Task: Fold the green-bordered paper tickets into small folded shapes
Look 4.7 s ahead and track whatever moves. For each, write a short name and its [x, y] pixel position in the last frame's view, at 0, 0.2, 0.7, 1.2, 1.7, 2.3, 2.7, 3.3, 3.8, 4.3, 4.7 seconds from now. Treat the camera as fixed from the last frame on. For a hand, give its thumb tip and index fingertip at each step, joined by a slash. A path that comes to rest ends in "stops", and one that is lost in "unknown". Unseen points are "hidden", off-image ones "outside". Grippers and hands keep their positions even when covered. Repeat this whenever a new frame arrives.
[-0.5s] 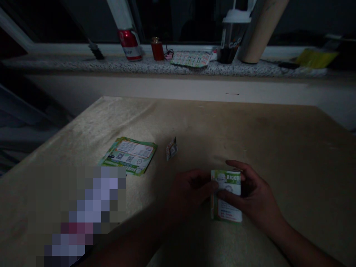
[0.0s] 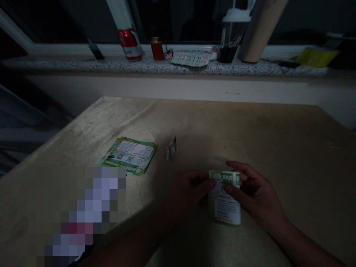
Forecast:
green-bordered paper ticket: [225, 197] [225, 197] [225, 196] [225, 197] [226, 197] [225, 198] [225, 199] [226, 198] [221, 195] [212, 193] [212, 190]
left hand: [216, 182]/[216, 184] [216, 183]/[216, 185] [215, 182]/[216, 186] [215, 183]/[215, 186] [215, 183]/[216, 186] [215, 182]/[216, 186] [215, 182]/[215, 187] [215, 182]/[216, 186] [208, 181]/[209, 185] [203, 176]/[201, 182] [201, 178]/[202, 178]
right hand: [225, 187]/[227, 167] [224, 186]/[227, 167] [224, 187]/[228, 167] [224, 187]/[228, 168] [224, 187]/[228, 167] [225, 187]/[228, 168] [224, 187]/[227, 168] [225, 187]/[228, 168] [222, 186]/[225, 167] [223, 185]/[216, 181] [222, 193]/[216, 199]

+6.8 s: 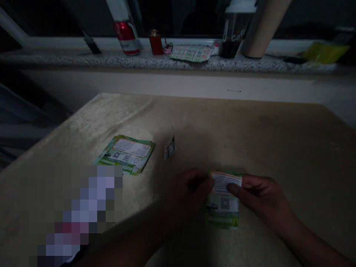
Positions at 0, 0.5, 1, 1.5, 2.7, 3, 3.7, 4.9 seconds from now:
green-bordered paper ticket: [224, 200] [212, 192] [212, 192] [211, 192] [213, 191] [213, 190] [224, 175] [223, 187]
left hand: [213, 181]/[212, 186] [204, 174]/[202, 180] [201, 176]/[201, 178] [204, 181]/[207, 173] [205, 184]/[210, 177] [203, 182]/[209, 174] [200, 167]/[204, 170] [210, 176]/[214, 179]
right hand: [228, 188]/[225, 186] [232, 183]/[225, 177] [222, 192]/[216, 189] [223, 196]/[220, 189] [222, 181]/[207, 146] [227, 161]/[217, 143] [233, 181]/[235, 190] [230, 180]/[234, 191]

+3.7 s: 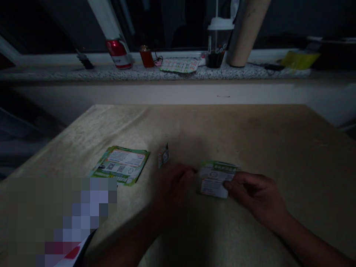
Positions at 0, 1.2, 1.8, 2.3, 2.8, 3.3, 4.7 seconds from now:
green-bordered paper ticket: [216, 179] [216, 192] [221, 195] [221, 194] [221, 195] [219, 194] [210, 190]
left hand: [193, 173]/[197, 175] [203, 181]/[208, 183] [209, 185]/[213, 192] [209, 185]/[215, 191] [207, 186]/[210, 192] [206, 186]/[208, 193] [202, 190]/[205, 190]
right hand: [225, 185]/[227, 193] [222, 184]/[227, 195] [218, 188]/[214, 182] [219, 188]/[214, 184] [217, 189]/[212, 183] [216, 188]/[211, 185] [229, 200]/[216, 192]

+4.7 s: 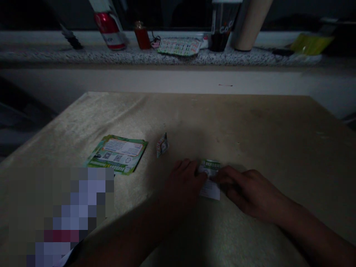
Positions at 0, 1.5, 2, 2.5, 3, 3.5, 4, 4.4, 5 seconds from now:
green-bordered paper ticket: [209, 179] [210, 179] [211, 179] [210, 179] [210, 179] [210, 179] [209, 177] [208, 171] [210, 169]
left hand: [201, 180]/[203, 179] [206, 184]/[206, 180] [204, 186]/[206, 178] [205, 185]/[206, 178] [204, 184]/[206, 178] [210, 194]/[207, 178] [212, 197]/[205, 181] [196, 180]/[201, 177] [196, 171]/[196, 174]
right hand: [228, 189]/[216, 182] [218, 178]/[221, 162] [218, 174]/[224, 160] [218, 158]/[221, 158] [220, 177]/[216, 171] [224, 193]/[218, 169] [224, 194]/[216, 176] [223, 181]/[216, 176] [223, 173]/[223, 181]

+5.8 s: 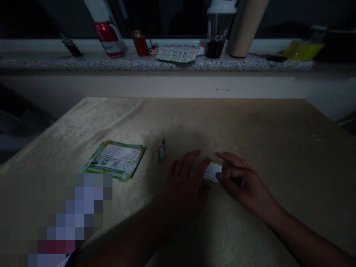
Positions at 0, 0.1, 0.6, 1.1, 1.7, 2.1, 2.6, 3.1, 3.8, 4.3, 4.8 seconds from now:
green-bordered paper ticket: [211, 172] [211, 172] [204, 177] [215, 186] [216, 187] [214, 186] [210, 182] [205, 176] [221, 176] stops
left hand: [204, 184]/[208, 163] [203, 181]/[213, 161] [212, 186]/[209, 172] [202, 183]/[204, 183] [206, 190]/[208, 190] [201, 182]/[202, 185] [192, 173]/[191, 180] [196, 173]/[199, 176] [205, 187]/[209, 187] [206, 182]/[212, 183] [207, 182]/[212, 189]
right hand: [219, 176]/[224, 188] [220, 177]/[226, 191] [222, 190]/[219, 179] [231, 187]/[225, 188] [225, 188]/[225, 191] [231, 182]/[231, 186] [227, 178]/[225, 174] [228, 183]/[220, 173] [229, 186]/[228, 191] [231, 180]/[224, 191] [231, 179]/[233, 201]

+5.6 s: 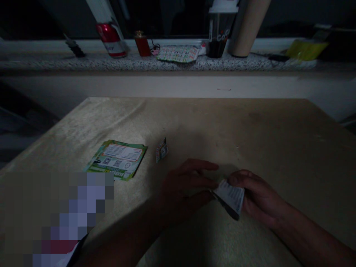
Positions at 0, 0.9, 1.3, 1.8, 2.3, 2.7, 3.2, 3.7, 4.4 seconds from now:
green-bordered paper ticket: [229, 197] [221, 192] [220, 192] [219, 193] [219, 193] [219, 194] [216, 194] [216, 195] [213, 196]
left hand: [217, 195]/[221, 185] [215, 196]/[217, 190] [214, 195]/[217, 193] [213, 197]/[215, 194] [214, 196]/[215, 193] [213, 195]/[218, 193] [212, 196]/[214, 193] [214, 196]/[211, 194] [210, 187]/[208, 186]
right hand: [227, 181]/[228, 191] [231, 193]/[224, 188] [231, 193]/[225, 190] [231, 194]/[223, 192] [231, 193]/[223, 192] [229, 195]/[226, 195] [230, 193]/[226, 194] [231, 194]/[227, 191] [225, 187]/[223, 192]

